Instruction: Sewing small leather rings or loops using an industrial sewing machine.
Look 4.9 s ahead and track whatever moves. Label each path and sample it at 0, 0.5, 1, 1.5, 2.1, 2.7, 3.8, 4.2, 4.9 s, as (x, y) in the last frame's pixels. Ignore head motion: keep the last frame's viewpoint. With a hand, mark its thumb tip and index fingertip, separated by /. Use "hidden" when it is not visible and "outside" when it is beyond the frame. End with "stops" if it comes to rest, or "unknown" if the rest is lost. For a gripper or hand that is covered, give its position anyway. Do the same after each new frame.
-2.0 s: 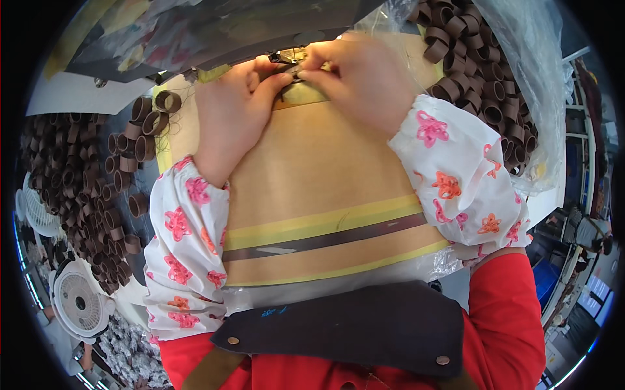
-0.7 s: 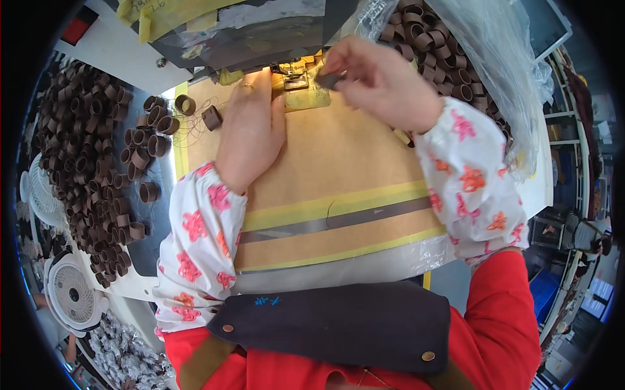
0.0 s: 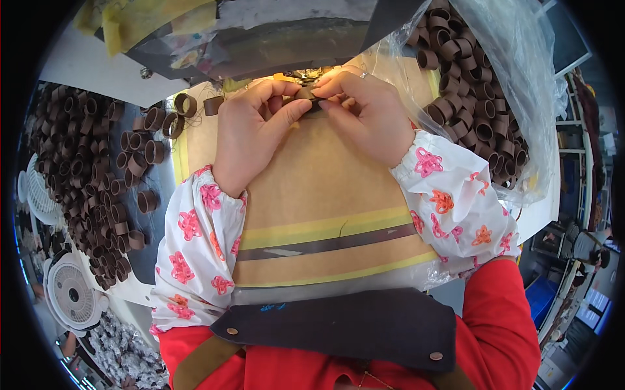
left hand: (303, 104)/(292, 93) (302, 93)/(290, 86) (303, 93)/(290, 90) (297, 96)/(285, 92) (292, 115)/(278, 107) (299, 106)/(299, 112) (299, 94)/(286, 91) stops
right hand: (334, 103)/(326, 97) (327, 90)/(330, 87) (324, 88)/(328, 84) (318, 95)/(324, 92) (311, 110)/(317, 104) (303, 161)/(295, 158) (325, 92)/(327, 89) (328, 92)/(336, 88) (320, 92)/(328, 90)

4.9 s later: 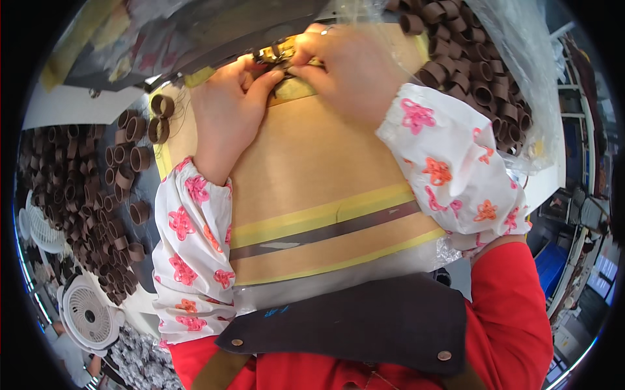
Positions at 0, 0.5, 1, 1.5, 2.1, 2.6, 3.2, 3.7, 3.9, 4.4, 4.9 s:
brown leather ring: (283, 69) (190, 109) stops
brown leather ring: hidden hidden hidden (300, 77) (289, 76) (284, 69) (284, 69) (276, 72) (284, 70) (295, 109) (289, 94)
left hand: (278, 74)/(261, 73) (189, 134)/(184, 147) (264, 86)/(257, 59) (267, 73)/(258, 75) (282, 83)/(269, 76) (281, 73)/(266, 70) (278, 76)/(262, 76) (273, 75)/(260, 77) (279, 72)/(264, 77) (286, 126)/(269, 116) (266, 90)/(269, 92)
right hand: (299, 69)/(307, 66) (302, 110)/(311, 98) (414, 62)/(411, 56) (307, 84)/(302, 65) (309, 79)/(311, 73) (304, 69)/(308, 64) (307, 67)/(315, 65) (292, 70)/(300, 63) (300, 67)/(310, 60) (303, 109)/(310, 96) (303, 117)/(296, 108)

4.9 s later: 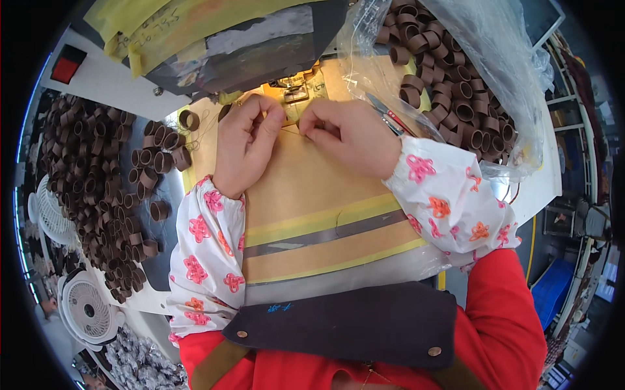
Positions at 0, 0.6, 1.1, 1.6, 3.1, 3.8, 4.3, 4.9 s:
brown leather ring: (302, 117) (293, 102) (292, 95) (296, 96) hidden (214, 123) stops
brown leather ring: hidden hidden hidden hidden (416, 76) (313, 112) (299, 106) (293, 97)
left hand: (281, 113)/(283, 115) (287, 114)/(279, 108) (289, 102)/(279, 98) (287, 100)/(276, 99) (256, 119)/(251, 103) (296, 114)/(284, 105) (297, 119)/(285, 107) (292, 102)/(277, 99)
right hand: (311, 138)/(305, 130) (313, 108)/(311, 102) (312, 99)/(314, 93) (312, 95)/(319, 93) (423, 85)/(413, 70) (315, 110)/(303, 97) (316, 108)/(316, 98) (308, 97)/(312, 93)

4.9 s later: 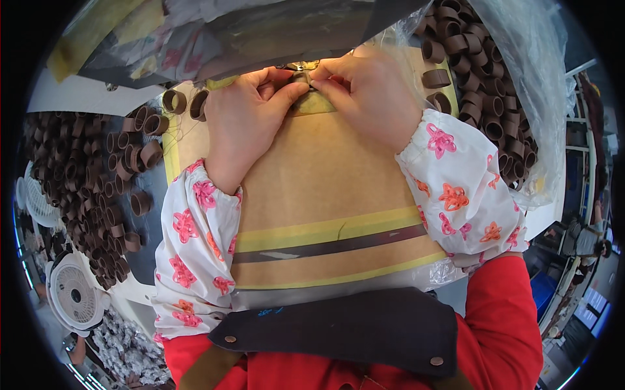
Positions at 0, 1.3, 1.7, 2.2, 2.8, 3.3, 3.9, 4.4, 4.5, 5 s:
brown leather ring: (302, 80) (301, 73) (306, 133) (305, 111) (304, 83) (304, 80) (306, 81) (304, 79) (303, 78) (201, 99)
left hand: (299, 86)/(281, 80) (296, 79)/(278, 86) (297, 136)/(279, 129) (302, 98)/(306, 108) (298, 93)/(286, 81) (299, 83)/(284, 78) (294, 81)/(284, 79) (292, 81)/(272, 83) (291, 82)/(270, 90) (180, 122)/(179, 117)
right hand: (320, 83)/(325, 79) (317, 76)/(326, 71) (315, 130)/(322, 119) (305, 173)/(299, 165) (326, 91)/(329, 85) (325, 84)/(331, 79) (322, 81)/(330, 79) (316, 81)/(323, 74) (309, 83)/(320, 74) (452, 76)/(450, 63)

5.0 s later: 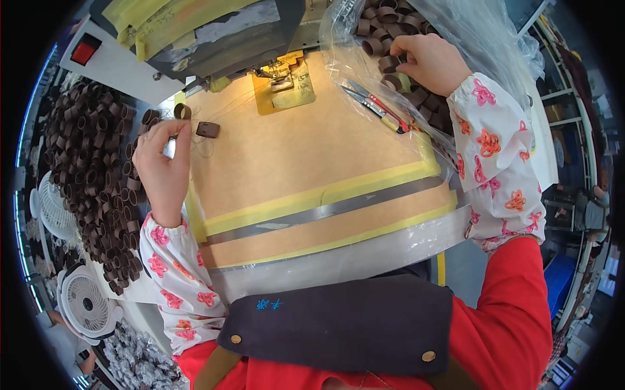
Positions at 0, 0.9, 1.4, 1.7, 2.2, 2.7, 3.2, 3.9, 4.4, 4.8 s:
brown leather ring: (389, 64) (285, 105) (287, 95) (283, 89) (283, 88) (284, 88) (280, 88) (282, 96) (283, 103) (284, 92)
left hand: (190, 126)/(188, 123) (276, 107)/(274, 99) (285, 104)/(275, 98) (281, 95)/(268, 93) (279, 91)/(267, 91) (275, 92)/(269, 91) (273, 92)/(260, 95) (279, 102)/(283, 105) (276, 108)/(270, 102) (278, 94)/(268, 92)
right hand: (403, 63)/(400, 52) (294, 100)/(293, 89) (301, 97)/(299, 91) (300, 90)/(300, 85) (298, 87)/(303, 83) (291, 86)/(299, 81) (287, 88)/(296, 83) (292, 125)/(289, 119) (296, 107)/(297, 100) (300, 89)/(300, 84)

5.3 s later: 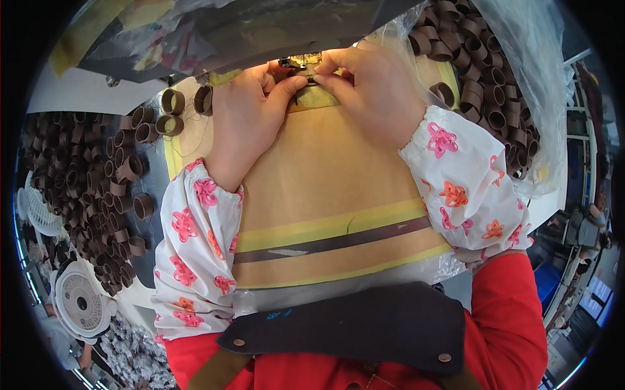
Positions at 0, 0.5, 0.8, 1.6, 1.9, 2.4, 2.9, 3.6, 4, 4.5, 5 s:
brown leather ring: (307, 76) (307, 74) (307, 75) (205, 126) (199, 113) stops
brown leather ring: hidden hidden hidden (439, 89) (437, 75) (314, 91) (314, 82) (308, 73) (307, 73) (301, 77) (299, 109)
left hand: (300, 80)/(281, 77) (297, 80)/(282, 74) (297, 80)/(280, 77) (186, 113)/(186, 100) (283, 86)/(277, 68) (299, 107)/(298, 81) (307, 94)/(291, 82) (304, 80)/(285, 78) (301, 79)/(285, 77) (300, 79)/(283, 81) (293, 119)/(279, 109)
right hand: (329, 75)/(335, 74) (327, 76)/(333, 74) (326, 76)/(331, 75) (447, 72)/(441, 65) (437, 71)/(434, 64) (324, 103)/(322, 81) (332, 91)/(333, 83) (331, 76)/(335, 74) (320, 76)/(329, 67) (318, 77)/(324, 71) (312, 113)/(321, 103)

